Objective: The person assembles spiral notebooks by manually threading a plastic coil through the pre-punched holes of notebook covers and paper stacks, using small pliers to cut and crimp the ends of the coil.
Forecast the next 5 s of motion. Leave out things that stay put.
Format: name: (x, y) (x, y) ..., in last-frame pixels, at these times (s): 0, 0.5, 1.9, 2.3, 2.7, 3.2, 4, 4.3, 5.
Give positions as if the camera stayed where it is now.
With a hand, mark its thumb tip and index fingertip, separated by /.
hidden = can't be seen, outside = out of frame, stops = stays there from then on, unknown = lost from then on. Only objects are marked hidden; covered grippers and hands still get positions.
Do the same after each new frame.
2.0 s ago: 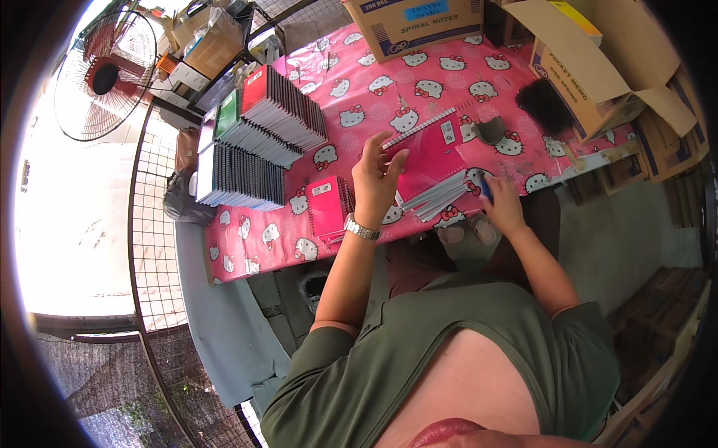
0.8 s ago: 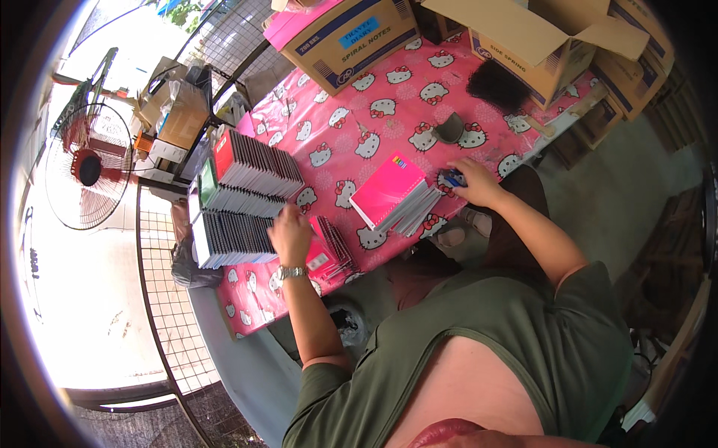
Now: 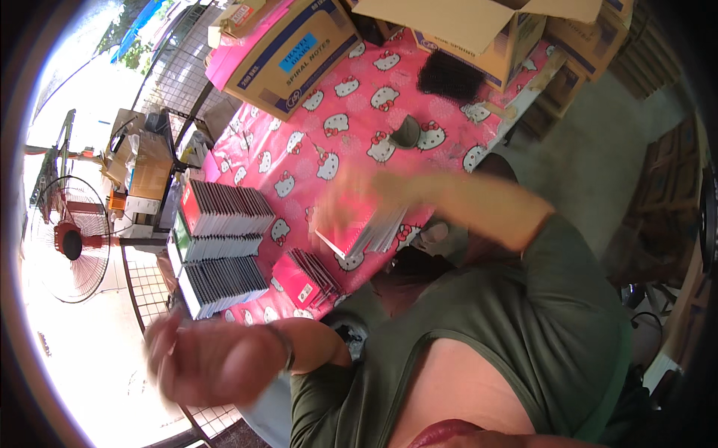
small dark green pad: (406, 133) (406, 133) (406, 133) (406, 133) (405, 136) (362, 189) (339, 189) (344, 145) (397, 141)
pink spiral notebook: (346, 227) (359, 204) (351, 218) (353, 217) (354, 208) (351, 216) (351, 212) stops
thin black spiral coil: hidden hidden (362, 204) (365, 205) (369, 207) (375, 200) (377, 194) (382, 181) hidden
left hand: (197, 393)/(162, 329) (374, 224)/(368, 212) (349, 209)/(347, 194) (354, 213)/(347, 198) (352, 212)/(345, 200) (348, 214)/(336, 202) (333, 211)/(323, 200) stops
right hand: (334, 203)/(329, 216) (440, 80)/(442, 78) (375, 193)/(354, 195) (367, 205)/(356, 186) (396, 145)/(401, 129) (380, 193)/(350, 191) (354, 187)/(329, 189) (358, 161)/(348, 142) (343, 194)/(340, 183)

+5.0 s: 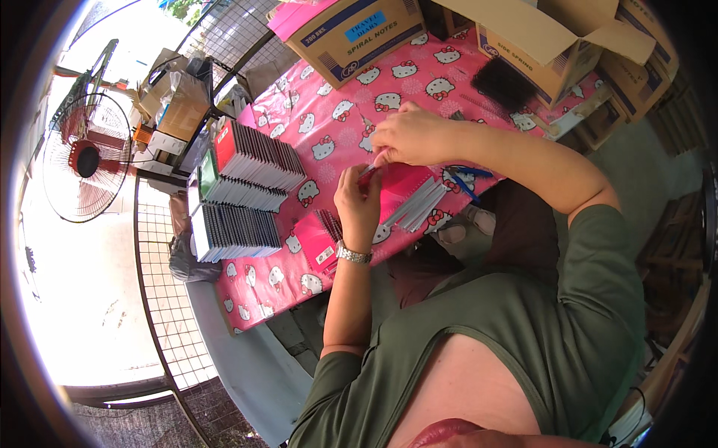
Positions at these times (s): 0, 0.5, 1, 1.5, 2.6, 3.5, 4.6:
blue-handled pliers: (462, 178) (462, 178) (462, 178) (464, 177) (391, 196) (468, 176) (468, 176)
pink spiral notebook: (398, 176) (397, 174) (396, 159) (395, 169) (387, 161) (321, 220) (322, 226)
thin black spiral coil: hidden hidden (409, 130) (404, 140) (392, 143) hidden hidden
left hand: (376, 174)/(367, 166) (374, 177)/(361, 163) (372, 173)/(362, 167) (376, 167)/(366, 161) (365, 182)/(363, 170) (340, 225)/(330, 215) (402, 195)/(403, 182)
right hand: (389, 163)/(388, 152) (398, 174)/(391, 159) (448, 107)/(444, 97) (469, 185)/(468, 158) (400, 212)/(388, 181) (491, 106)/(492, 98) (480, 103)/(469, 102)

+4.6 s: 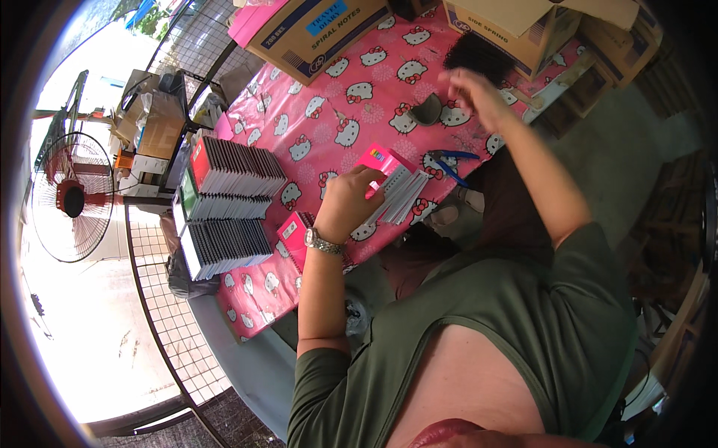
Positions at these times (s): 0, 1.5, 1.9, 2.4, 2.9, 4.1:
small dark green pad: (426, 110) (426, 110) (426, 110) (387, 153) (381, 144) (432, 117)
thin black spiral coil: hidden (384, 161) (388, 175) (391, 168) (395, 171) (373, 142)
left hand: (380, 190)/(380, 176) (371, 173)/(369, 156) (370, 178)/(367, 166) (372, 179)/(360, 166) (351, 185)/(342, 173) (338, 177)/(335, 170)
right hand: (454, 82)/(442, 83) (402, 157)/(381, 143) (391, 131)/(385, 121) (407, 157)/(377, 149) (398, 164)/(370, 160) (423, 128)/(417, 94)

